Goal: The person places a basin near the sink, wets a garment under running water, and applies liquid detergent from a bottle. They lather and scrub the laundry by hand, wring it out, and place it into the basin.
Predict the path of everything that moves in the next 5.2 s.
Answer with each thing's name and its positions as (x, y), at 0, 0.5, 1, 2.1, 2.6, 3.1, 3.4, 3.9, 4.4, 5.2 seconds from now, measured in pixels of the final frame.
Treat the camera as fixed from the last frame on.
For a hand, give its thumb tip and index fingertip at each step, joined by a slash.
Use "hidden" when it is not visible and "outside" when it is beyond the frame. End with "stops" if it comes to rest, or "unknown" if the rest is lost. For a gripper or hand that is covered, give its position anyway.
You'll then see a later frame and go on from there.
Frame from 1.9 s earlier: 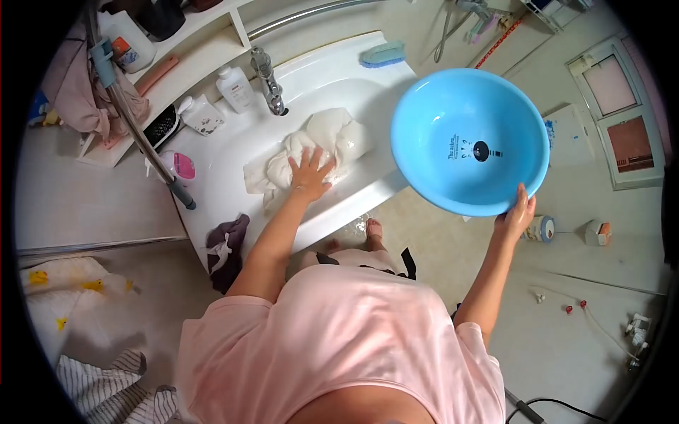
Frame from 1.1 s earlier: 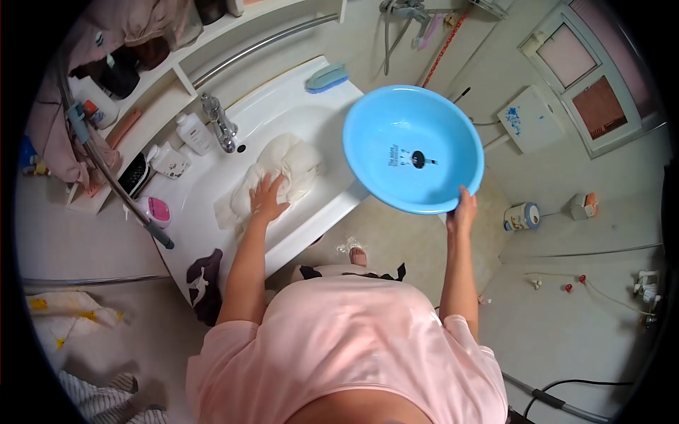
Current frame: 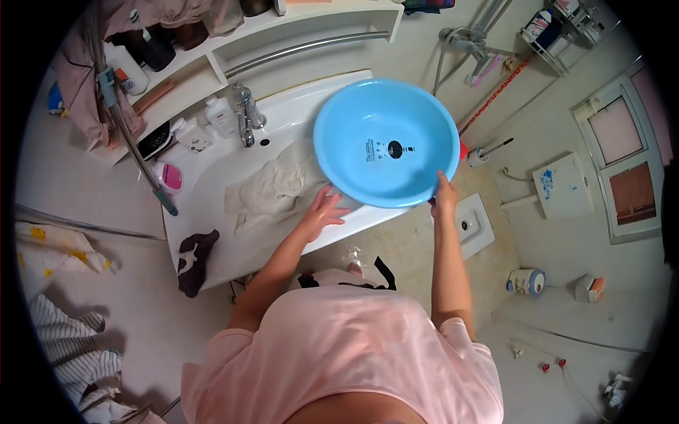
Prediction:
blue plastic basin: (386, 143) (351, 150) (324, 194) (374, 105) stops
white garment: (272, 188) (272, 188) (272, 188) (272, 188) (272, 188) (239, 173) (244, 172) (250, 160) (233, 166) (244, 163)
blue scrub brush: (365, 93) (360, 92) (354, 92) (372, 116) (365, 114) stops
left hand: (332, 194)/(332, 187) (317, 204)/(316, 197) (283, 252)/(281, 242) (327, 197)/(320, 194) (255, 210)/(240, 198) (254, 200)/(245, 181) (278, 200)/(265, 179) (277, 195)/(270, 183) (250, 195)/(236, 186) (271, 179)/(265, 170)
right hand: (438, 171)/(433, 175) (425, 165)/(415, 175) (368, 93)/(367, 75) (375, 118)/(382, 110) (298, 173)/(298, 156) (291, 174)/(293, 154) (285, 181)/(293, 166) (279, 183)/(287, 183) (296, 174)/(303, 155) (274, 164)/(283, 169)

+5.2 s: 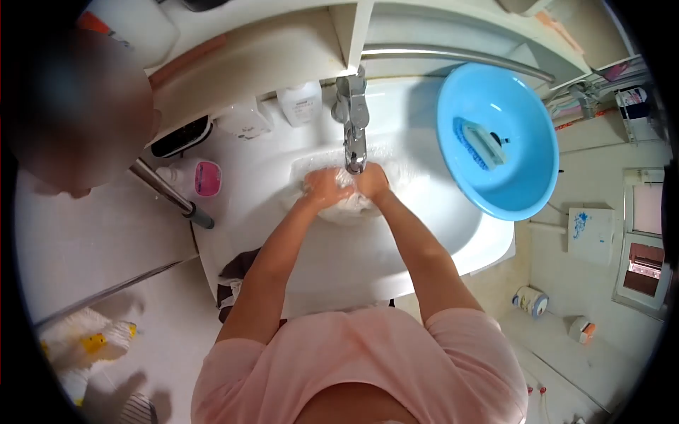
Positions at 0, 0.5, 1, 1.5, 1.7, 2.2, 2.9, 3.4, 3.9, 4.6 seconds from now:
left hand: (350, 193)/(339, 176) (349, 207)/(324, 181) (347, 192)/(341, 190) (313, 197)/(293, 187) (364, 221)/(347, 202) (348, 191)/(344, 182) (353, 224)/(344, 206) (349, 186)/(337, 183) (346, 208)/(328, 188) (336, 191)/(327, 172)
right hand: (351, 168)/(359, 174) (377, 177)/(383, 162) (350, 178)/(358, 177) (384, 190)/(396, 195) (352, 220)/(364, 188) (358, 179)/(364, 176) (350, 239)/(360, 215) (350, 170)/(357, 170) (357, 199)/(366, 184) (351, 171)/(357, 163)

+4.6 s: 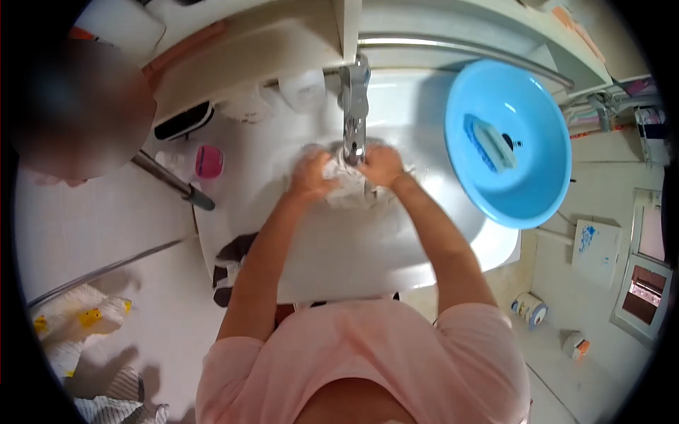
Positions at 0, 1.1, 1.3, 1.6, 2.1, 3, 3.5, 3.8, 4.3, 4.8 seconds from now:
white garment: (349, 184) (351, 190) (353, 197) (358, 194) (361, 199) (353, 208) (364, 192) (359, 196) (359, 195) (337, 192)
left hand: (338, 180)/(330, 161) (337, 171)/(329, 158) (291, 180)/(282, 163) (363, 224)/(346, 197) (360, 189)/(347, 165) (349, 196)/(342, 187) (341, 212)/(322, 174) (349, 218)/(338, 199) (356, 185)/(344, 171) (295, 186)/(276, 164)
right hand: (353, 161)/(361, 153) (354, 157)/(363, 156) (388, 172)/(402, 166) (350, 215)/(366, 192) (357, 165)/(362, 172) (351, 182)/(355, 182) (391, 152)/(402, 151) (343, 224)/(351, 211) (351, 163)/(356, 169) (394, 173)/(414, 161)

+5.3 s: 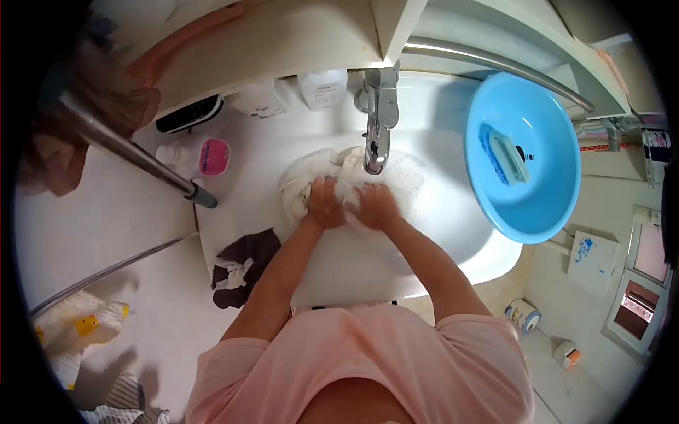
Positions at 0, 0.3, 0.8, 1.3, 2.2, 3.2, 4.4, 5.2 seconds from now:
white garment: (351, 188) (352, 189) (344, 237) (323, 254) (332, 211) (348, 221) (378, 243) (389, 227)
dark purple garment: (242, 267) (242, 267) (242, 267) (242, 267) (242, 270) (215, 263) stops
left hand: (347, 205)/(343, 188) (356, 207)/(343, 182) (276, 220)/(256, 224) (207, 228)/(190, 216) (248, 282)/(230, 265) (267, 271)/(236, 258) (347, 253)/(354, 226) (453, 274)/(462, 259)
right hand: (348, 207)/(357, 193) (354, 180)/(362, 175) (408, 217)/(425, 187) (437, 203)/(442, 197) (364, 238)/(371, 225) (349, 264)/(351, 250) (438, 330)/(441, 330) (414, 387)/(412, 387)

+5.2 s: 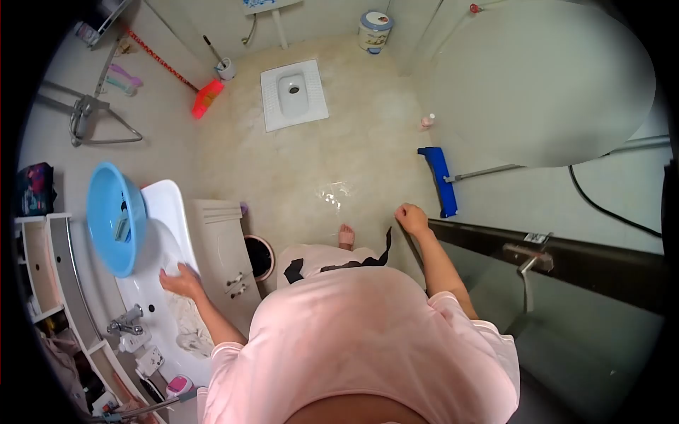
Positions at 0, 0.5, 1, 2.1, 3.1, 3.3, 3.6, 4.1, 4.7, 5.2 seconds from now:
clear bottle of pink detergent: (426, 123) (426, 123) (426, 123) (421, 125) (326, 69) (312, 58) (285, 95) (242, 231) (233, 322) (175, 297)
small white bottle cap: (432, 117) (432, 117) (432, 117) hidden hidden hidden (292, 19) (196, 142) (154, 211) (162, 210)
left hand: (178, 264)/(162, 269) (257, 156)/(246, 151) (294, 120)/(289, 123) (300, 163)/(295, 165) (335, 54)/(332, 45) (323, 41)/(322, 34) (301, 67)/(277, 67) (233, 202)/(215, 224) (214, 317)/(207, 333) (169, 305)/(171, 320)
right hand: (399, 212)/(401, 213) (422, 161)/(424, 164) (441, 133)/(443, 136) (421, 119)/(425, 115) (330, 26)/(334, 23) (331, 10)/(320, 9) (297, 13)/(286, 8) (195, 140)/(188, 138) (164, 222)/(150, 219) (173, 300)/(154, 298)

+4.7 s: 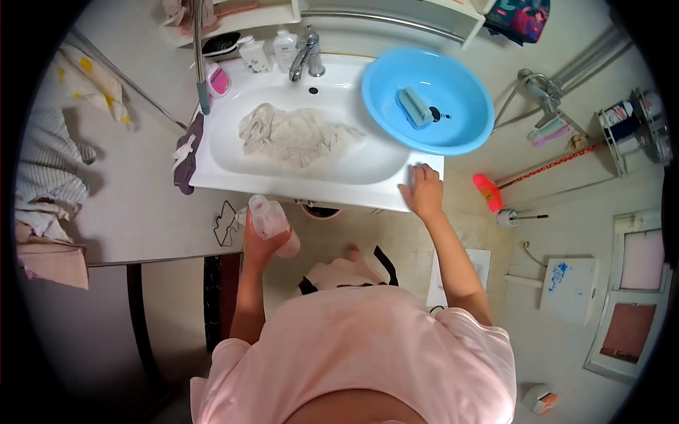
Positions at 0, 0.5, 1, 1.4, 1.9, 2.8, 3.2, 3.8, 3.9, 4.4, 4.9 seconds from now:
white garment: (296, 135) (296, 135) (296, 135) (296, 135) (292, 139) (268, 122) (281, 126) stops
clear bottle of pink detergent: (273, 225) (312, 153) (310, 130) (320, 132) (343, 155) (340, 138) (332, 140) (292, 122) (293, 123) (272, 136) (281, 147)
small white bottle cap: (419, 167) (416, 177) (416, 177) (416, 177) (416, 177) (416, 177) (416, 177) (414, 173) (410, 176) (278, 119) (297, 138)
left hand: (287, 232)/(269, 206) (315, 168)/(296, 149) (210, 158)/(210, 156) (228, 139)/(228, 133) (268, 135)/(279, 121) (236, 103)/(238, 95) (275, 143)/(283, 117) (293, 148)/(296, 123) (293, 148)/(297, 121) (265, 163)/(285, 137) (284, 172)/(291, 144)
right hand: (405, 185)/(414, 169) (319, 181)/(329, 144) (323, 147)/(325, 122) (317, 156)/(332, 129) (335, 183)/(359, 158) (324, 160)/(351, 138) (307, 161)/(339, 144) (407, 178)/(419, 168) (400, 179)/(410, 170) (280, 128)/(276, 109) (295, 135)/(307, 132)

